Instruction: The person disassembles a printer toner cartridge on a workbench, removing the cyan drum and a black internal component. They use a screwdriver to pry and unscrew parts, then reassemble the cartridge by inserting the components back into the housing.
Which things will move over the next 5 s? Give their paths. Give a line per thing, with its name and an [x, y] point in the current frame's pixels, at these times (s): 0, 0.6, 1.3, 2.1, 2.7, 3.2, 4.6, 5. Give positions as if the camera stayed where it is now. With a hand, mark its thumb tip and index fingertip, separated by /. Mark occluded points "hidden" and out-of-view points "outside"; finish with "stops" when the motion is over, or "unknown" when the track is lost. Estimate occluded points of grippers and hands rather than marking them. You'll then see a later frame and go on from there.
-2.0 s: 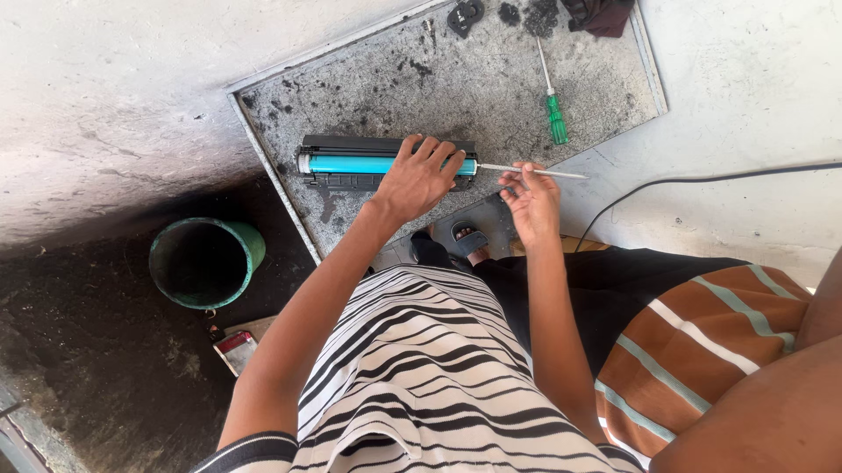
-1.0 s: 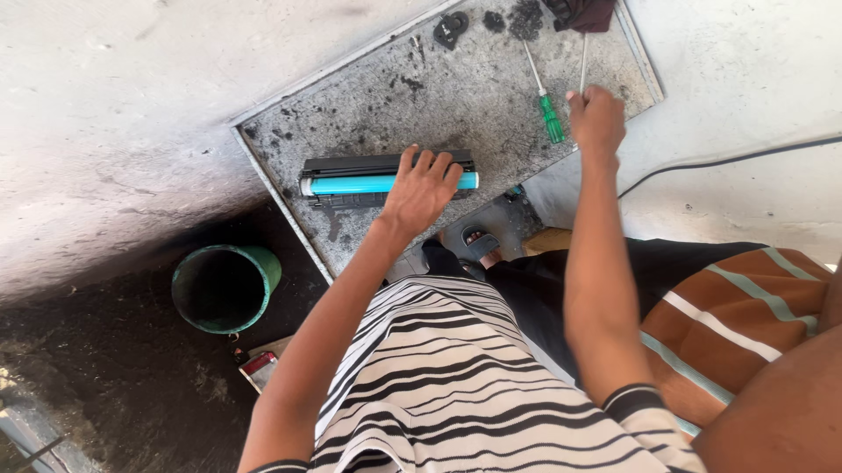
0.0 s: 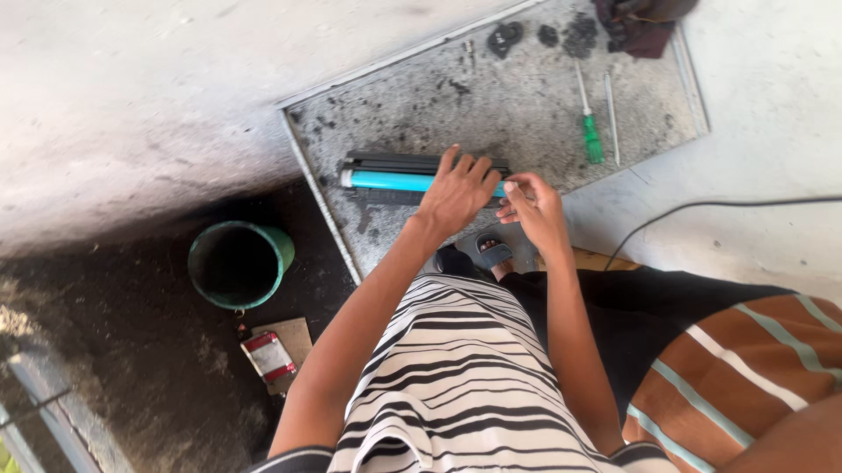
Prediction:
cyan drum: [425, 183] [424, 187] [427, 191] [451, 179] [466, 120] [397, 91] [385, 77] [385, 77]
left hand: [474, 191]/[489, 176] [359, 213]/[354, 150] stops
right hand: [509, 187]/[507, 185] [504, 186]/[502, 183] [512, 191]/[510, 188] [556, 188]/[555, 179] [562, 134]/[561, 140] [469, 63]/[472, 75] [478, 59]/[477, 63] [492, 190]/[515, 168]

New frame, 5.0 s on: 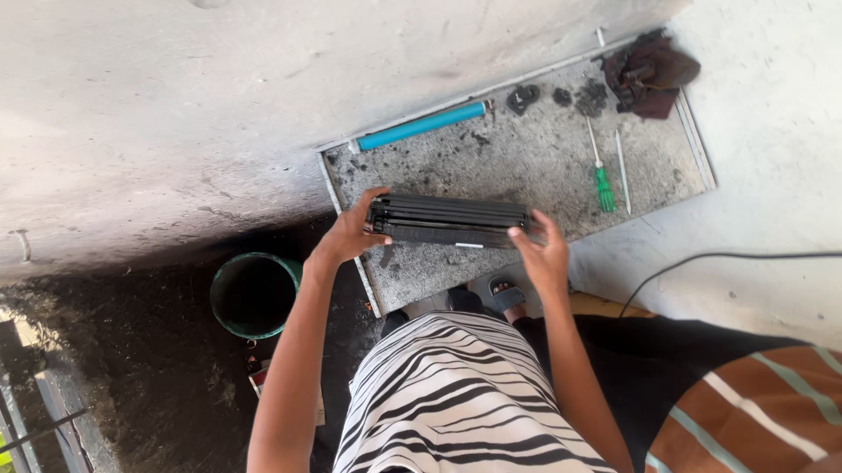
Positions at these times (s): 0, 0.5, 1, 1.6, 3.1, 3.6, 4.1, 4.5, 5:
black toner cartridge housing: [449, 221] [457, 223] [446, 221] [446, 216] [427, 203] [430, 203] [427, 203] stops
thin metal rod: [622, 171] [622, 171] [622, 171] [622, 171] [634, 156] [572, 141] [574, 143] [576, 137] [655, 128]
left hand: [392, 244]/[390, 188] [413, 253]/[400, 184] [462, 257]/[454, 196] [453, 246]/[462, 194] [445, 229]/[439, 180] stops
right hand: [514, 232]/[535, 213] [504, 234]/[527, 215] [500, 235]/[524, 215] [500, 238]/[531, 210] [635, 155]/[640, 159] [593, 154]/[596, 158] [569, 140]/[575, 153] [570, 131]/[583, 135] [664, 133]/[668, 128]

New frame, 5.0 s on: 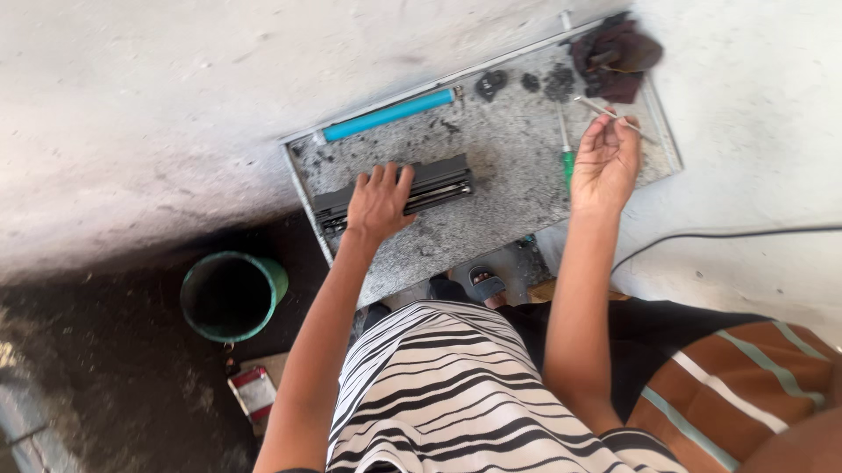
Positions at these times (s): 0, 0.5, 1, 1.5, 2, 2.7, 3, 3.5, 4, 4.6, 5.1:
thin metal rod: [613, 117] [651, 151] [533, 204] [508, 210] [502, 201] [494, 207] [496, 209] [492, 203] [488, 192] [486, 193] [477, 206]
right hand: [623, 122]/[627, 118] [665, 142]/[655, 129] [532, 194]/[534, 196] [500, 203]/[499, 195] [493, 194]/[491, 184] [483, 200]/[483, 192] [488, 201]/[489, 189] [479, 190]/[479, 181] [475, 183]/[475, 178] [472, 182]/[472, 176] [471, 199]/[469, 191]

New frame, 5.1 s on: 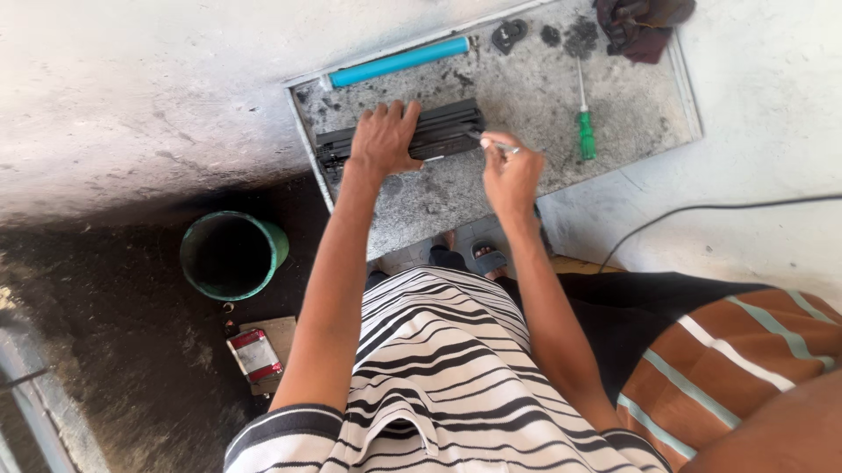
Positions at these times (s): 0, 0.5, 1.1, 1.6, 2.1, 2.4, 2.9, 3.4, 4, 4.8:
thin metal rod: [496, 142] [525, 154] [515, 151] [557, 150] [650, 130] [670, 107] [623, 95] [601, 103] [610, 100] [610, 100]
right hand: [486, 143]/[485, 135] [522, 154]/[519, 147] [509, 152]/[507, 142] [554, 151]/[553, 145] [645, 121]/[643, 127] [657, 101]/[659, 113] [616, 88]/[630, 93] [604, 102]/[610, 103] [464, 156]/[478, 132] [469, 138]/[472, 131]

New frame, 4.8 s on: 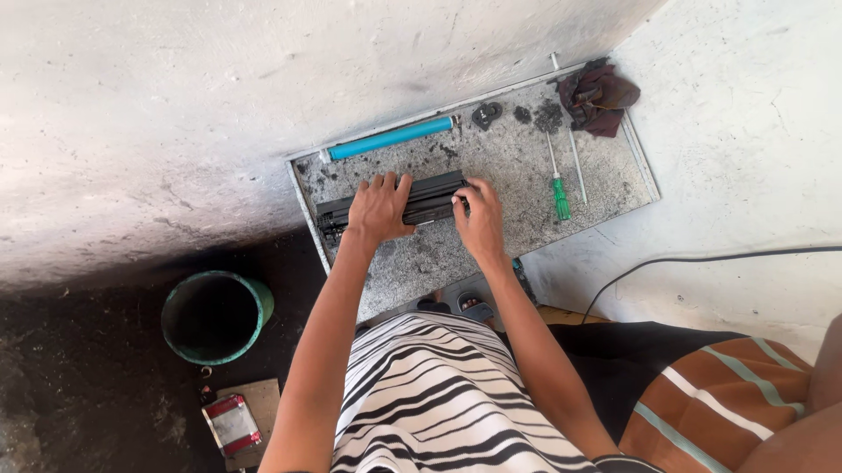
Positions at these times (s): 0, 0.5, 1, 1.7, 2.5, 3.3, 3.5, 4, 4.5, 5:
thin black roller: hidden hidden hidden hidden hidden [405, 221] [403, 220] [401, 224] [459, 200] [520, 171]
left hand: [411, 233]/[402, 185] [411, 234]/[400, 186] [425, 225]/[418, 186] [421, 229]/[430, 205] [416, 234]/[436, 212] [358, 250]/[356, 196] stops
right hand: [455, 199]/[458, 193] [457, 199]/[457, 193] [453, 197]/[460, 196] [458, 203]/[459, 193] [462, 212]/[461, 201] [466, 208]/[467, 204] [469, 207]/[470, 201] [466, 208]/[463, 203] [535, 194]/[531, 188] [593, 177]/[584, 172]

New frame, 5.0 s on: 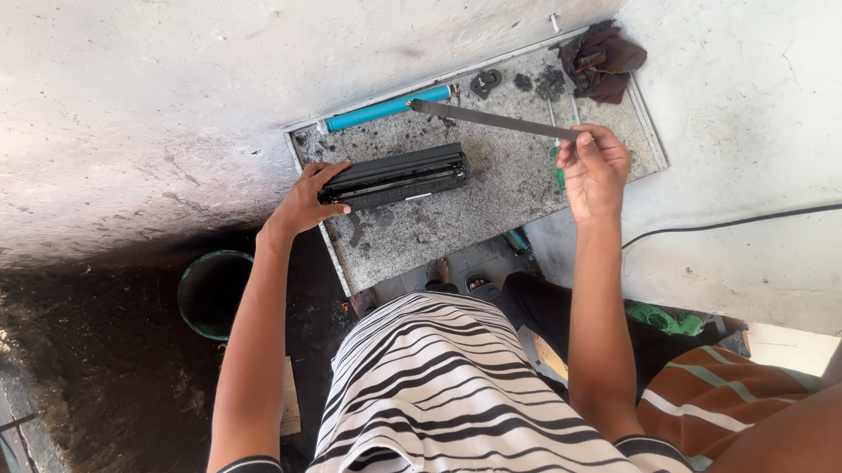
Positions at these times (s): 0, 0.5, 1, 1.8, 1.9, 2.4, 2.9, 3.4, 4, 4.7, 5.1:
thin black roller: [495, 120] [516, 105] [541, 120] [405, 118] [394, 122] [384, 132] stops
right hand: [584, 136]/[576, 131] [578, 134]/[568, 130] [585, 133]/[573, 129] [467, 105]/[464, 105] [453, 106]/[451, 106] [434, 120]/[432, 115] [439, 125]/[439, 114] [452, 102]/[468, 115] [517, 183]/[511, 203] [427, 230]/[421, 230] [405, 247]/[398, 240]

